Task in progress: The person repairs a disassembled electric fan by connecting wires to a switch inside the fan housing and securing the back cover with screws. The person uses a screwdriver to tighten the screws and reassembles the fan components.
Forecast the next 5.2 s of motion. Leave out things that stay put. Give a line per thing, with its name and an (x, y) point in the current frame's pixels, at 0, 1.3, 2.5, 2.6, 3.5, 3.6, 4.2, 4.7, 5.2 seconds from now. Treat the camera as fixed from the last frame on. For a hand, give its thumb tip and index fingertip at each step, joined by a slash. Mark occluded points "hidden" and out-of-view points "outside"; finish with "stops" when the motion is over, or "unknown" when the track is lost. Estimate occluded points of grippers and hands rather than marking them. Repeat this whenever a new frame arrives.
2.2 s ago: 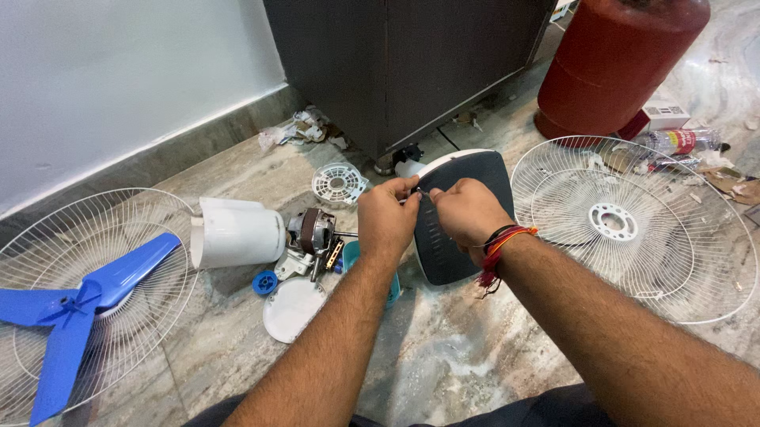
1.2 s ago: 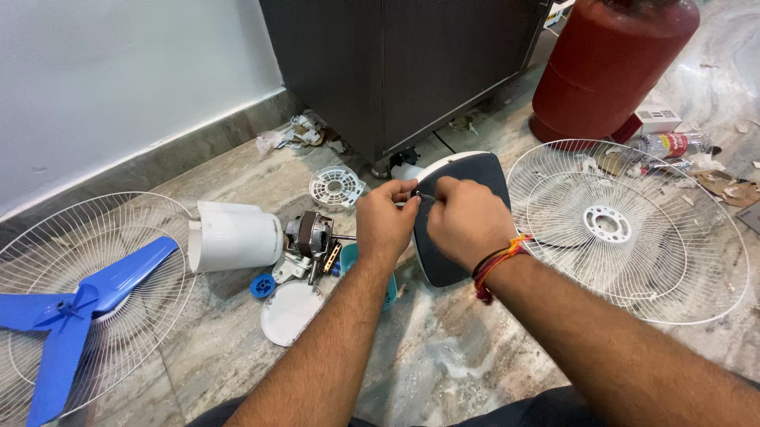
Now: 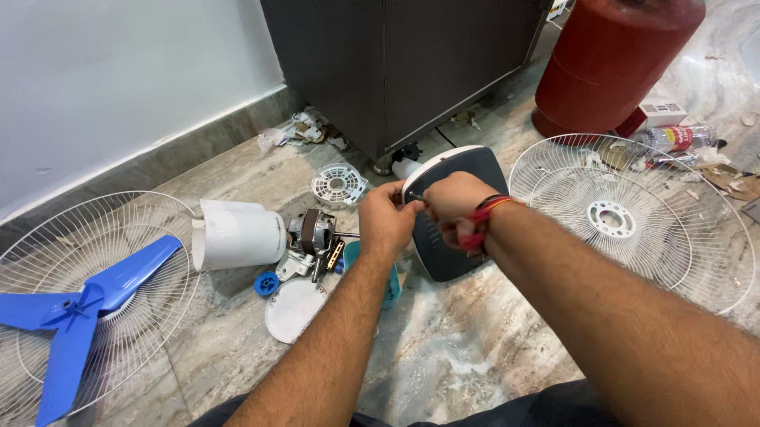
green-handled screwdriver: (422, 199) hidden (430, 196) (430, 195) (430, 195) (430, 195) (430, 195) (430, 195) (461, 212)
right hand: (425, 199)/(429, 212) (444, 212)/(439, 204) (430, 204)/(435, 218) (431, 195)/(435, 208) (433, 196)/(435, 211) (438, 194)/(437, 205) (440, 210)/(437, 200) (442, 191)/(435, 193) (437, 203)/(436, 199)

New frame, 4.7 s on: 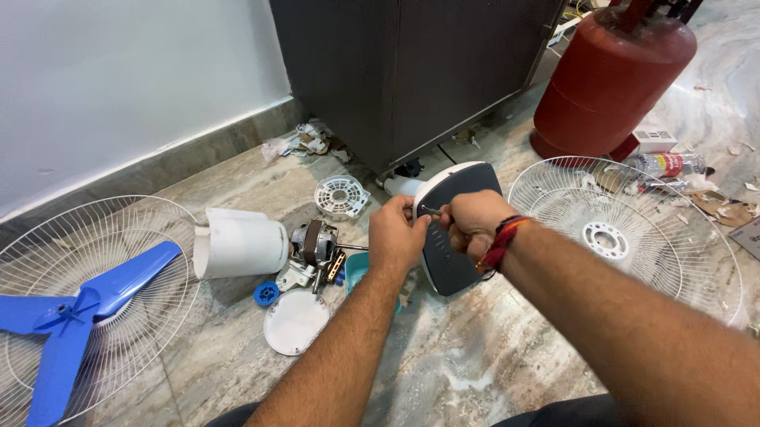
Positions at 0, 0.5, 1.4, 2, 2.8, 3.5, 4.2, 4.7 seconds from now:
white fan base with dark grey cover: (461, 228) (463, 227) (489, 225) stops
green-handled screwdriver: (436, 211) (467, 229) (524, 263) (500, 260) (488, 274) (488, 284) (491, 278) (491, 279)
small silver screw: (422, 206) (424, 207) (453, 202) stops
left hand: (427, 218)/(420, 208) (429, 219)/(420, 210) (396, 257)/(384, 252) (378, 277)/(382, 273) (360, 260)/(357, 249) (380, 286)/(380, 285) stops
right hand: (448, 208)/(441, 209) (444, 220)/(442, 216) (532, 271)/(526, 273) (504, 264)/(499, 267) (492, 276)/(494, 282) (492, 285)/(491, 287) (497, 280)/(497, 282) (496, 278)/(495, 282)

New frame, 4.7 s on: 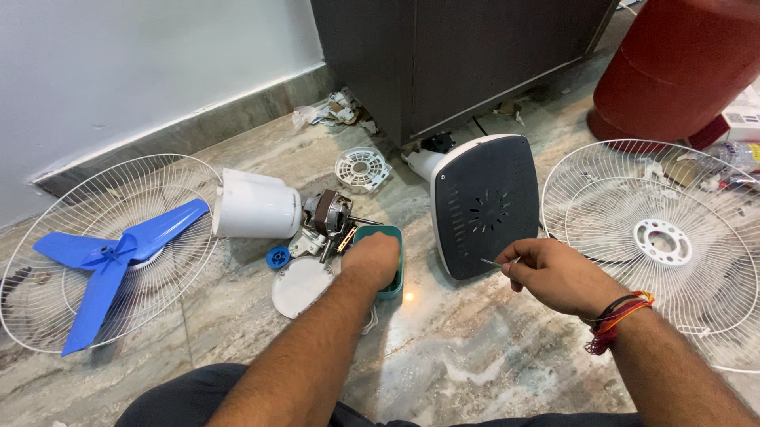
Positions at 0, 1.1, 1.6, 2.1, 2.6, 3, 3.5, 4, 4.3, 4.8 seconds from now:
white fan base with dark grey cover: (484, 208) (484, 208) (484, 208) (484, 205) (488, 171) (481, 162) (482, 162) (465, 148) (475, 152) (477, 152)
green-handled screwdriver: (499, 266) (494, 253) (505, 251) (496, 262) (499, 242) (503, 228) (497, 231) (506, 226) (513, 236) (511, 236)
small silver screw: hidden hidden hidden hidden hidden (474, 238) (470, 230) stops
left hand: (384, 262)/(387, 258) (469, 275)/(460, 263) (446, 256)/(418, 244) (456, 257)/(440, 247) (458, 220)/(453, 220) (451, 212)/(449, 216) (458, 219)/(451, 215) (449, 205)/(443, 200) (456, 208)/(445, 201) (456, 211)/(445, 202)
right hand: (503, 266)/(504, 270) (477, 268)/(476, 279) (492, 273)/(488, 275) (485, 277)/(482, 279) (477, 257)/(477, 256) (479, 236)/(476, 235) (476, 246)/(476, 246) (504, 232)/(502, 220) (502, 240)/(502, 231) (499, 243)/(498, 234)

